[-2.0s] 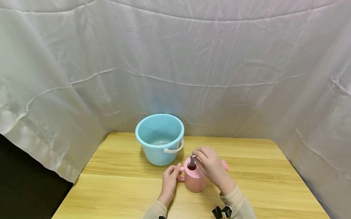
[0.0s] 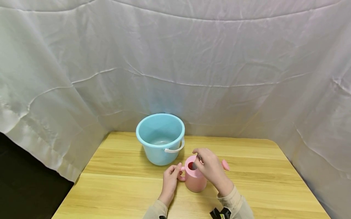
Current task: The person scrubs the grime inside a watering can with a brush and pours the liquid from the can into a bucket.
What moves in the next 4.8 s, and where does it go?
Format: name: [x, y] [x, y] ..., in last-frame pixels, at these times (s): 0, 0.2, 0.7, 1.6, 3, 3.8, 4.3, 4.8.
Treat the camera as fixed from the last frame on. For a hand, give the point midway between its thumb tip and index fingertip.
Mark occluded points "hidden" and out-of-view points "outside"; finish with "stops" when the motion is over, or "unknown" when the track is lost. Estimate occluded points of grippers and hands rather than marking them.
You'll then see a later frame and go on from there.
right hand: [197, 155] [196, 158] [194, 161] [194, 163] [191, 165] [193, 162] [195, 157] [192, 161]

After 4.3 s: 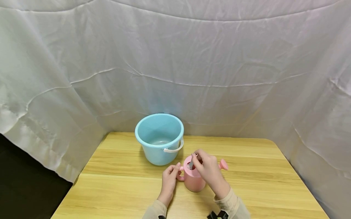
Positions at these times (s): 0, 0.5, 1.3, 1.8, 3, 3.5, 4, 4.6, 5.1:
right hand: [194, 157] [191, 161] [188, 162] [189, 159] [188, 160] [190, 156] [190, 159] [190, 161] [193, 158]

